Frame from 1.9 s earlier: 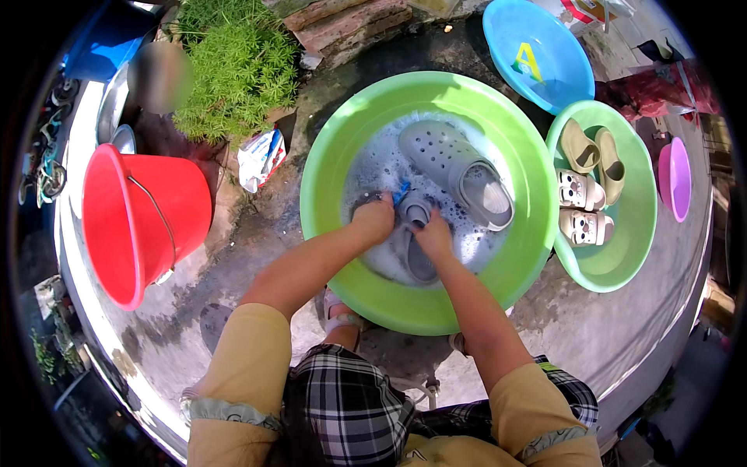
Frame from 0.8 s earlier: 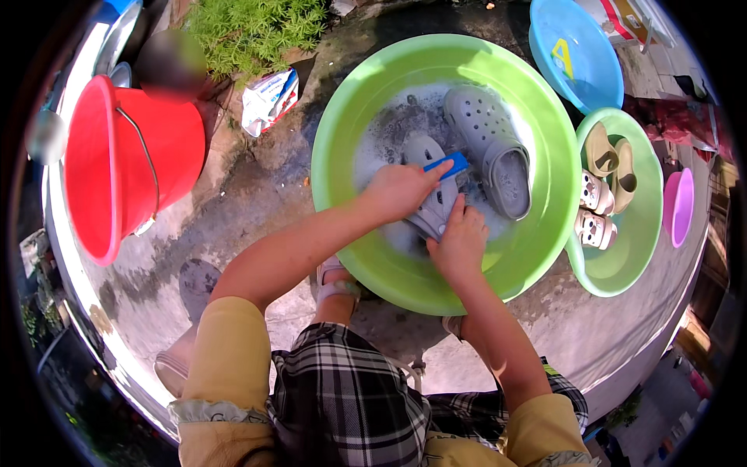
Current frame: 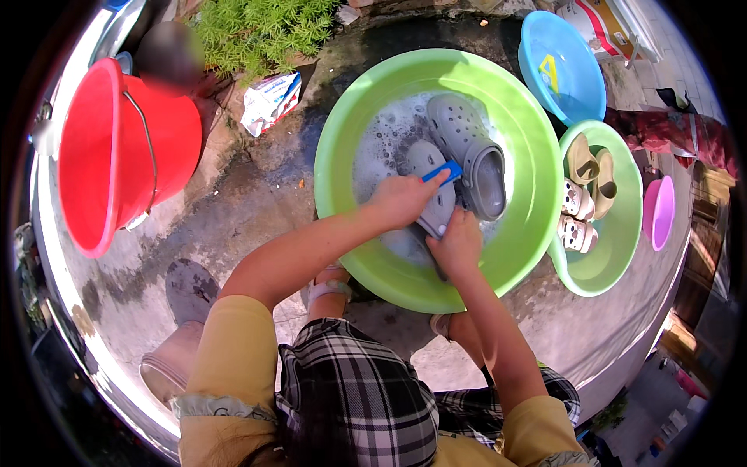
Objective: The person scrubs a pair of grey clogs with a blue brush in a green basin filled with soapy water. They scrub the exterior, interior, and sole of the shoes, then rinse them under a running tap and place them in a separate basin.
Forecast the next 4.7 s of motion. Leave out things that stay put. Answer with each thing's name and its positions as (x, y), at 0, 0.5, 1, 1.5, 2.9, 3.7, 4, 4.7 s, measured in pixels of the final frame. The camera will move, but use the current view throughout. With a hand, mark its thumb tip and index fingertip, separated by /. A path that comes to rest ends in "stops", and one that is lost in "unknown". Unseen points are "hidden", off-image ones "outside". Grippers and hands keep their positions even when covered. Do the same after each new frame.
grey clog: (432, 196) (425, 187) (439, 201) (433, 201) (438, 204) (443, 206) (440, 214) (436, 205)
blue scrub brush with red handle: (441, 174) (450, 199) (425, 173) (434, 144) (430, 124) (438, 169) (451, 164) hidden
left hand: (420, 186)/(439, 160) (426, 193)/(440, 170) (405, 184)/(419, 160) (411, 153)/(428, 137) (425, 152)/(428, 129) (423, 189)/(433, 163) (434, 177)/(440, 155) (409, 137)/(410, 123)
right hand: (433, 238)/(456, 211) (429, 238)/(453, 212) (437, 232)/(460, 215) (445, 229)/(454, 216) (452, 214)/(441, 212) (453, 212)/(448, 212) (450, 220)/(451, 220) (449, 229)/(466, 203)

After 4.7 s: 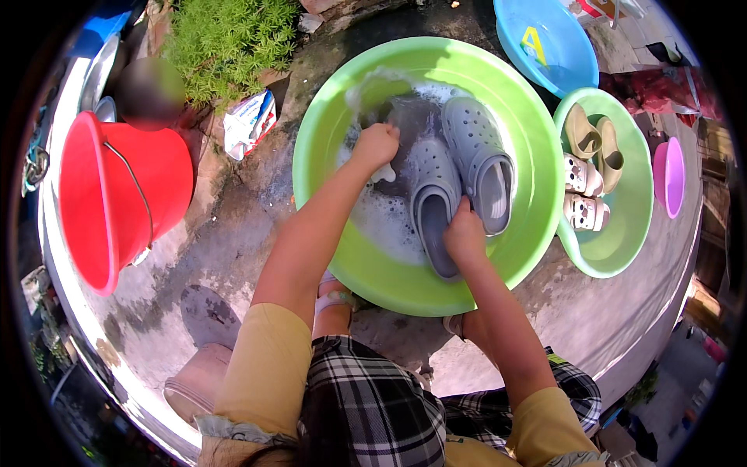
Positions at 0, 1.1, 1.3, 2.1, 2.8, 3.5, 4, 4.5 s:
grey clog: (435, 201) (421, 194) (426, 196) (433, 206) (460, 201) (433, 211) (419, 206) (423, 194)
blue scrub brush with red handle: hidden (408, 132) (435, 169) (405, 121) (455, 150) (446, 128) (436, 121) (425, 115)
left hand: (397, 135)/(398, 120) (415, 172)/(419, 153) (419, 175)/(425, 155) (401, 134)/(399, 128) (422, 121)/(417, 116) (449, 161)/(447, 139) (385, 144)/(385, 137) (411, 131)/(412, 110)
right hand: (452, 225)/(467, 195) (447, 225)/(456, 203) (446, 227)/(455, 207) (423, 169)/(433, 162) (469, 176)/(478, 168) (460, 171)/(460, 160) (404, 165)/(449, 149) (421, 171)/(443, 123)

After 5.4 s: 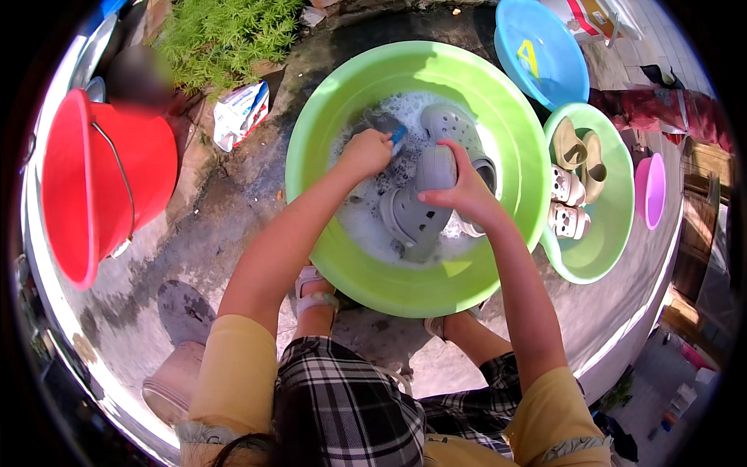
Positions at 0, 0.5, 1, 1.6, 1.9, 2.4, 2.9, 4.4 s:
grey clog: (425, 204) (421, 212) (424, 207) (445, 199) (450, 195) (422, 185) (423, 196) (465, 223)
blue scrub brush with red handle: (396, 138) (417, 150) (414, 155) (432, 169) (442, 163) (430, 169) (425, 136) hidden
left hand: (384, 147)/(386, 138) (409, 165)/(409, 139) (413, 167)/(406, 140) (425, 196)/(420, 166) (444, 182)/(426, 149) (440, 208)/(417, 167) (439, 186)/(420, 145) (375, 152)/(373, 141)
right hand: (424, 196)/(443, 144) (397, 183)/(421, 136) (410, 184)/(437, 127) (459, 144)/(448, 138) (455, 138)/(446, 133) (449, 132)/(442, 131) (447, 133)/(440, 130) (492, 207)/(487, 185)

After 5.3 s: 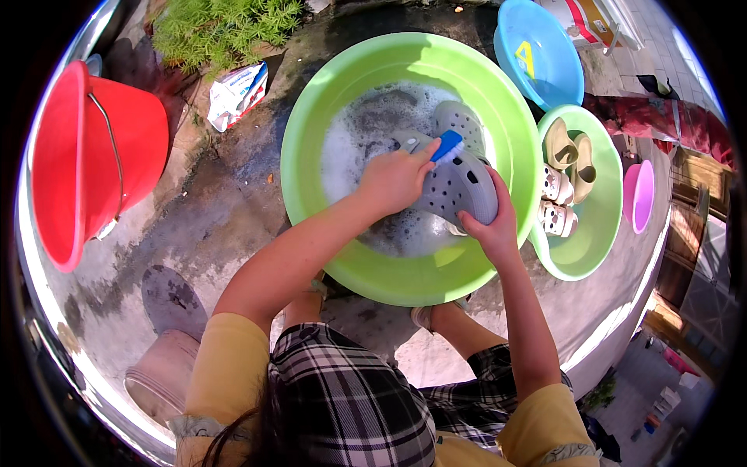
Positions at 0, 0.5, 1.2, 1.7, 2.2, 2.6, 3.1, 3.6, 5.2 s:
grey clog: (453, 184) (438, 180) (459, 187) (463, 186) (446, 177) (429, 165) (444, 184) (432, 192) (398, 196)
blue scrub brush with red handle: (444, 147) (428, 126) (451, 155) (460, 150) (420, 139) (449, 171) (432, 143) (439, 156) (427, 210)
left hand: (427, 167)/(437, 144) (403, 141)/(413, 123) (426, 166)/(432, 145) (436, 160)/(438, 141) (434, 179)/(427, 149) (432, 192)/(429, 159) (426, 166)/(429, 137) (420, 173)/(421, 150) (399, 196)/(404, 173)
right hand: (464, 212)/(486, 167) (465, 208)/(474, 166) (472, 196)/(492, 178) (494, 171)/(502, 166) (484, 169)/(490, 160) (478, 169)/(488, 154) (475, 188)/(488, 168) (440, 222)/(463, 198) (434, 250)/(435, 219)

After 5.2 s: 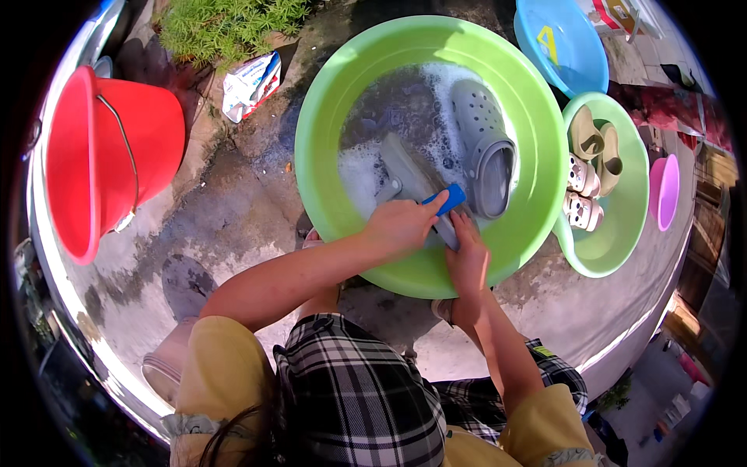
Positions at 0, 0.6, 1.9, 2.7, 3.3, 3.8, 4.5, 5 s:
grey clog: (414, 184) (411, 188) (413, 193) (422, 200) (417, 196) (441, 193) (449, 177) (476, 177)
blue scrub brush with red handle: (445, 200) (440, 203) (402, 160) (432, 160) (404, 125) (430, 147) (412, 120) (370, 105)
left hand: (416, 185)/(420, 161) (414, 208)/(422, 178) (405, 188)/(406, 160) (412, 164)/(406, 154) (391, 132)/(391, 114) (430, 177)/(434, 152) (426, 147)/(407, 153) (376, 129)/(368, 121)
right hand: (453, 240)/(453, 209) (454, 237)/(456, 210) (449, 236)/(454, 208) (453, 239)/(455, 209) (450, 238)/(454, 206) (457, 217)/(476, 188) (476, 184)/(491, 162) (502, 207)/(529, 171)

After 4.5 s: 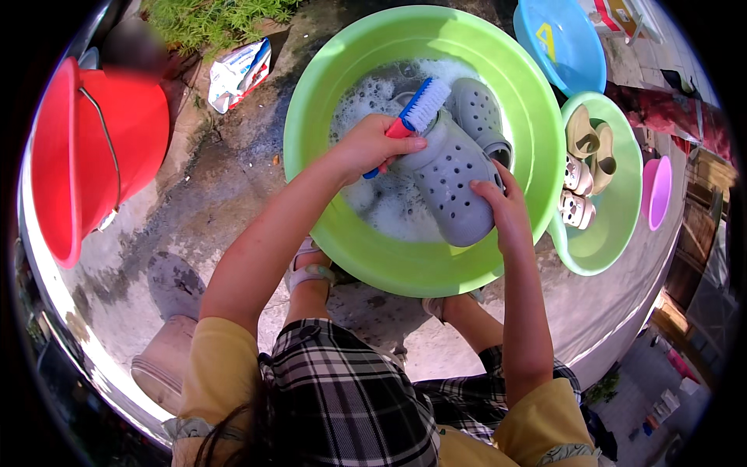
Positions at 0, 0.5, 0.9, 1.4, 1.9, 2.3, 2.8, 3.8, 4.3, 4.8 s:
grey clog: (449, 175) (476, 176) (476, 171) (466, 160) (421, 175) (413, 154) (447, 120) (445, 104) (472, 68) (457, 101)
blue scrub brush with red handle: (414, 114) (368, 98) (463, 194) (400, 104) (400, 95) (397, 75) (476, 38) (478, 22) (397, 81) (386, 87)
left hand: (428, 144)/(408, 149) (374, 123)/(366, 114) (436, 215)/(455, 187) (384, 115)/(378, 94) (395, 130)/(376, 107) (377, 101)/(368, 86) (425, 68)/(430, 31) (473, 78)/(461, 11) (401, 72)/(409, 105) (416, 103)/(414, 107)
right hand: (477, 183)/(491, 161) (502, 207)/(530, 172) (497, 192)/(523, 164) (492, 195)/(514, 181) (427, 200)/(447, 186) (434, 186)/(444, 185) (455, 137)/(437, 125) (470, 114)/(448, 95) (488, 119)/(469, 96) (505, 118)/(487, 99)

